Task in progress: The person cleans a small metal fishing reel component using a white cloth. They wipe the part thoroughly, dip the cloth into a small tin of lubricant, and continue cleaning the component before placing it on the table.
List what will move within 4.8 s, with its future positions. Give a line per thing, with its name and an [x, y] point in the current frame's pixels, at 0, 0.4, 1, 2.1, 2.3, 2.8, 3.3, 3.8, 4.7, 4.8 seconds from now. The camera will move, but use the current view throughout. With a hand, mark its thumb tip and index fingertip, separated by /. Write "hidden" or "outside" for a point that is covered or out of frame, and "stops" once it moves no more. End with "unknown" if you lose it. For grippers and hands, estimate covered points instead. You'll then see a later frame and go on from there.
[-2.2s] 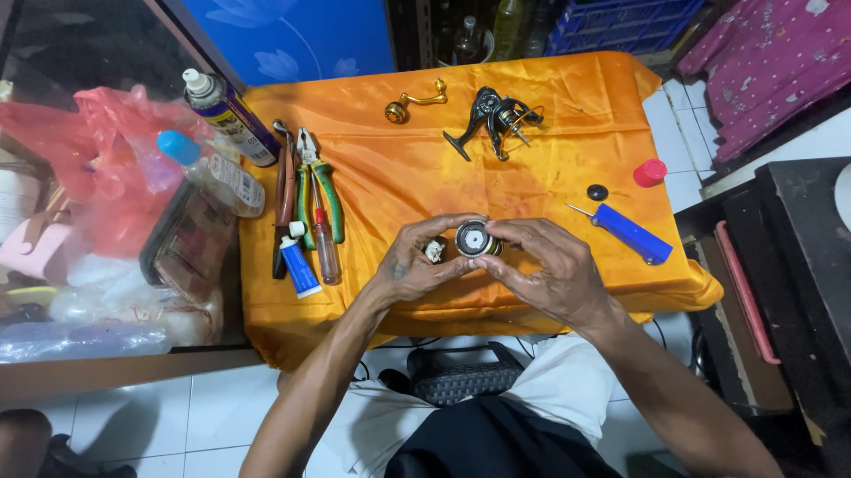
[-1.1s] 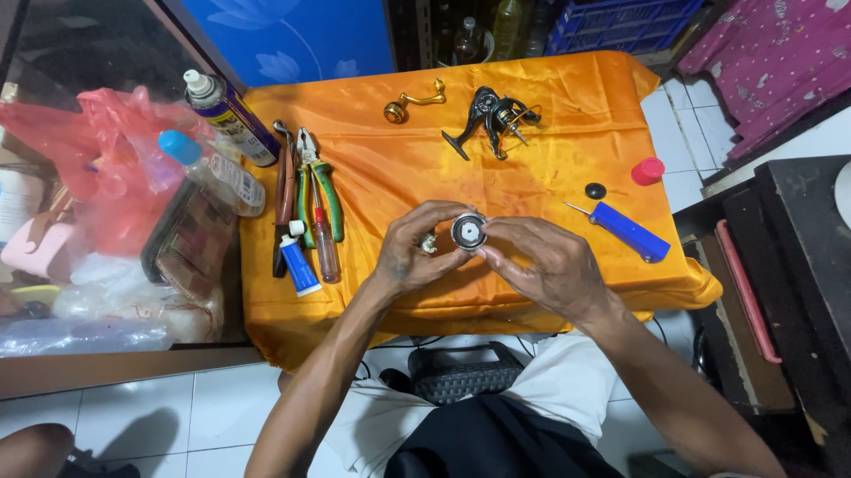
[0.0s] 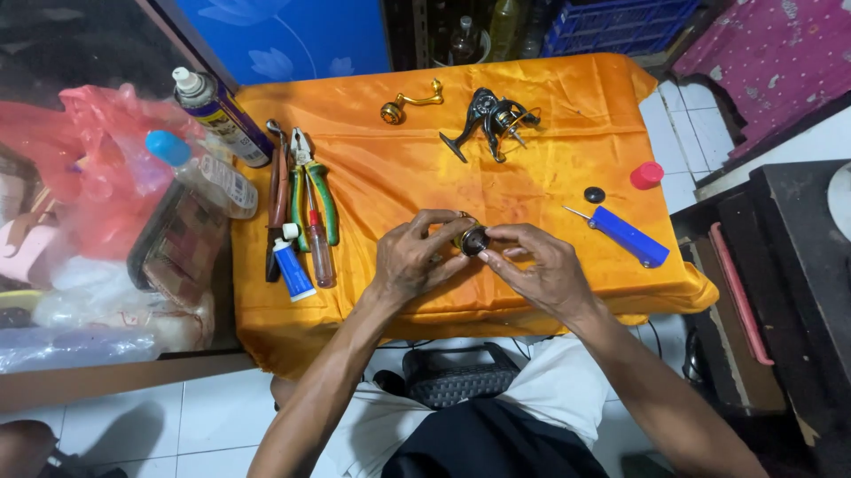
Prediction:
left hand: [470, 252]/[473, 223] [482, 245]/[470, 225] [484, 250]/[464, 217] [491, 257]/[474, 223] [493, 261]/[477, 226] [489, 263]/[474, 223] [485, 257]/[476, 220] [486, 256]/[476, 223] [482, 248]/[478, 214] [480, 249]/[478, 213]
right hand: [485, 255]/[485, 233] [482, 254]/[484, 224] [492, 246]/[489, 226] [485, 249]/[482, 240] [489, 256]/[489, 243] [481, 254]/[483, 237] [477, 251]/[479, 232] [482, 252]/[488, 243] [468, 251]/[481, 219] [468, 250]/[482, 218]

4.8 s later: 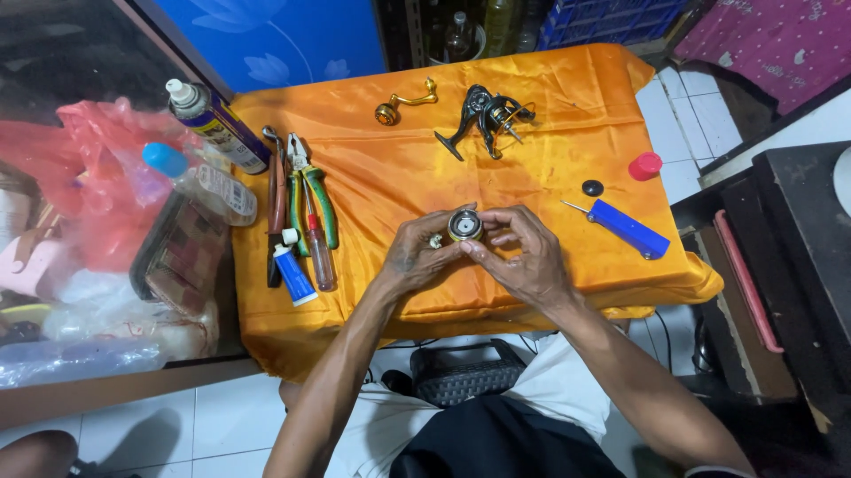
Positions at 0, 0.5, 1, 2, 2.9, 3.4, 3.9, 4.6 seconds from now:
left hand: [481, 246]/[478, 210] [470, 244]/[474, 212] [470, 243]/[475, 215] [474, 251]/[470, 212] [475, 251]/[470, 213] [473, 244]/[461, 211] stops
right hand: [468, 248]/[481, 215] [459, 249]/[473, 214] [455, 249]/[470, 215] [465, 252]/[461, 238] [466, 254]/[473, 224] [462, 247]/[469, 213] [463, 248]/[470, 212] [464, 247]/[462, 222]

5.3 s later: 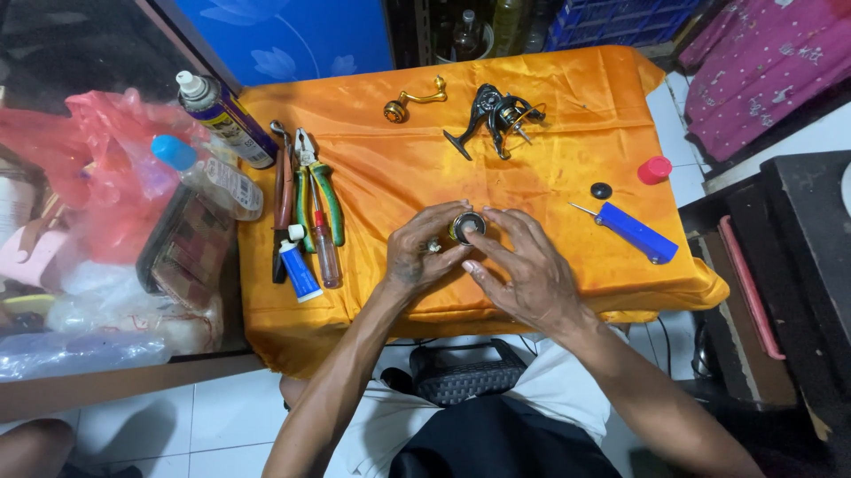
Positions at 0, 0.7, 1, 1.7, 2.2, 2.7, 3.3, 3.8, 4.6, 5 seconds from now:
black and gold reel spool: [468, 227] [470, 227] [470, 227] [456, 219] [461, 220] [474, 208] [453, 128] [444, 137] [429, 127] [423, 136]
small white cloth: [433, 247] [434, 246] [437, 248] [424, 240] [430, 241] [434, 233] [437, 195] [439, 171] [434, 152] [464, 142]
left hand: [476, 242]/[469, 214] [479, 241]/[472, 211] [474, 241]/[469, 214] [473, 234]/[456, 200] [481, 237]/[461, 199] [478, 225]/[455, 173] [427, 122]/[443, 95] [423, 135]/[469, 150] [413, 124]/[454, 108] [397, 124]/[430, 118]
right hand: [471, 264]/[466, 237] [477, 259]/[471, 235] [471, 261]/[467, 235] [484, 260]/[489, 224] [476, 202]/[452, 208] [488, 192]/[467, 185] [456, 157]/[473, 109] [445, 154]/[462, 115] [439, 158]/[446, 142] [462, 147]/[471, 136]

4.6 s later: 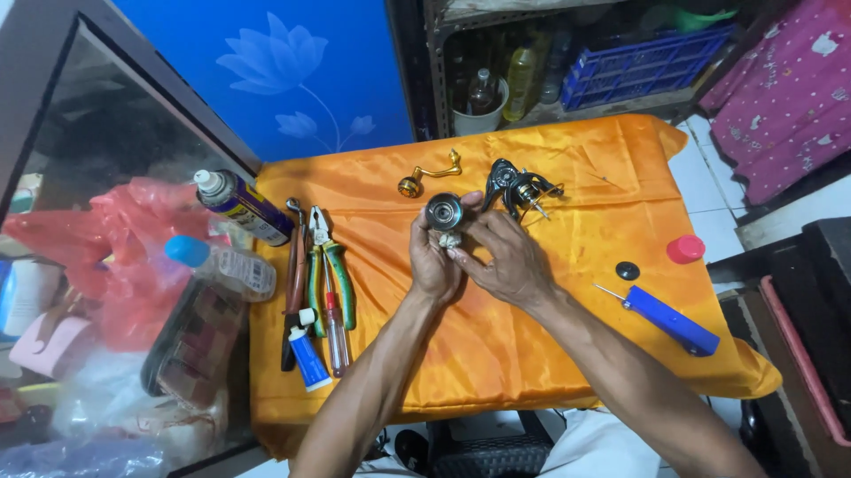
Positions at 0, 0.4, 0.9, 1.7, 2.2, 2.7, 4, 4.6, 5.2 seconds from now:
black and gold reel spool: [444, 212] [438, 220] [467, 227] [475, 230] [485, 235] [450, 220] [470, 240] [443, 236] [445, 240]
small white cloth: [449, 240] [480, 232] [491, 239] [493, 235] [498, 220] [503, 205] [489, 234] [497, 228] [500, 232]
left hand: [428, 210]/[470, 193] [411, 209]/[444, 202] [450, 219]/[472, 211] [455, 221]/[474, 217] [466, 237]/[476, 217] [427, 213]/[450, 206] [457, 233]/[480, 220] [421, 225]/[452, 215] [427, 226]/[467, 218]
right hand: [454, 249]/[462, 232] [478, 236]/[487, 227] [490, 239]/[479, 222] [496, 243]/[485, 236] [493, 232]/[492, 225] [517, 214]/[511, 206] [487, 249]/[484, 246] [512, 240]/[512, 228] [490, 253]/[489, 227]

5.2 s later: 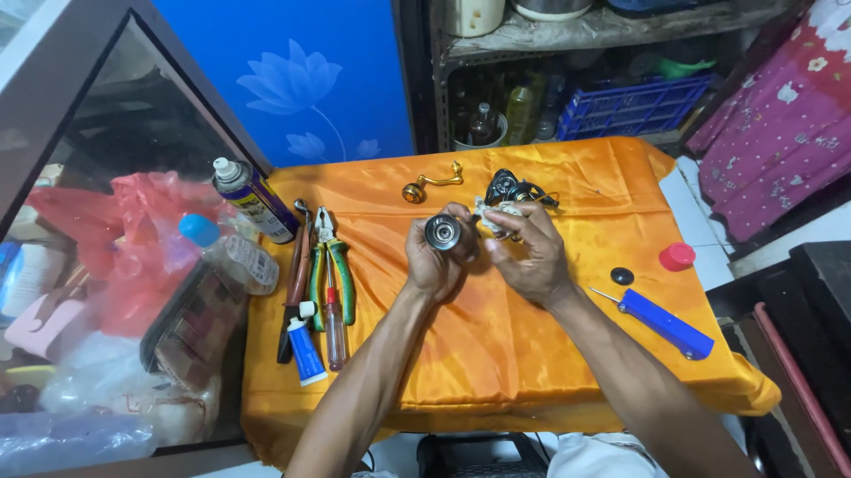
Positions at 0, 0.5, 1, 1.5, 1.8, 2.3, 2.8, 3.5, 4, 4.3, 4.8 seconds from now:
black and gold reel spool: [444, 234] [452, 240] [449, 236] [460, 245] [458, 244] [450, 240] [448, 233] [434, 231] [419, 232] stops
small white cloth: [497, 218] [495, 222] [524, 218] [561, 210] [598, 198] [588, 199] [553, 220] [536, 225] [522, 239] [519, 242] [527, 239]
black fishing reel body: [515, 191] [515, 191] [515, 191] [515, 191] [515, 191] [515, 191] [513, 198] [509, 211] [494, 219] stops
left hand: [428, 219]/[466, 213] [439, 221]/[482, 223] [436, 222]/[477, 217] [446, 226]/[486, 223] [445, 225]/[486, 225] [434, 223]/[473, 217] [431, 220]/[469, 213] [416, 219]/[450, 208] [399, 222]/[439, 210] stops
right hand: [488, 238]/[487, 212] [486, 231]/[477, 209] [533, 213]/[529, 201] [557, 200]/[556, 175] [596, 185]/[594, 166] [579, 196]/[563, 187] [539, 219]/[539, 224] [525, 222]/[522, 217] [504, 238]/[505, 233] [502, 244]/[502, 236] [504, 247]/[505, 234]

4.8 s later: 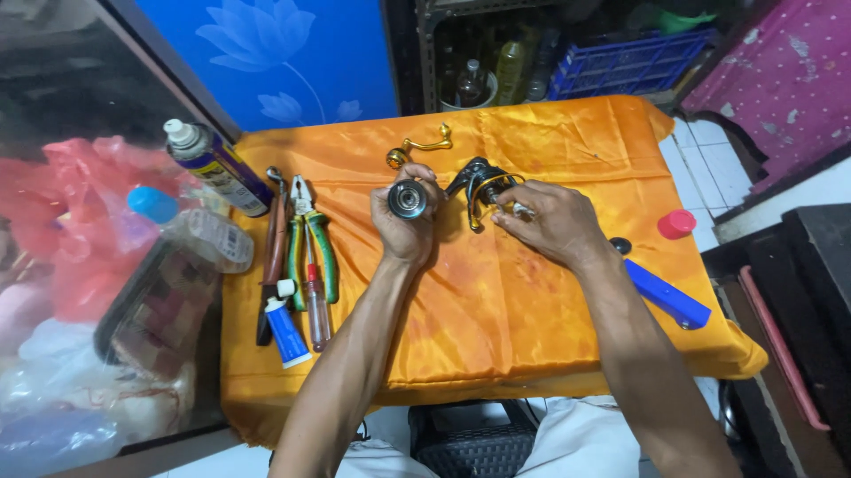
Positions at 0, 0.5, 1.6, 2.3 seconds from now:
small white cloth: [523, 208] [524, 210] [524, 209] [533, 187]
right hand: [498, 218]/[499, 203] [500, 219]/[501, 203] [500, 215]/[500, 202] [531, 193]/[513, 176]

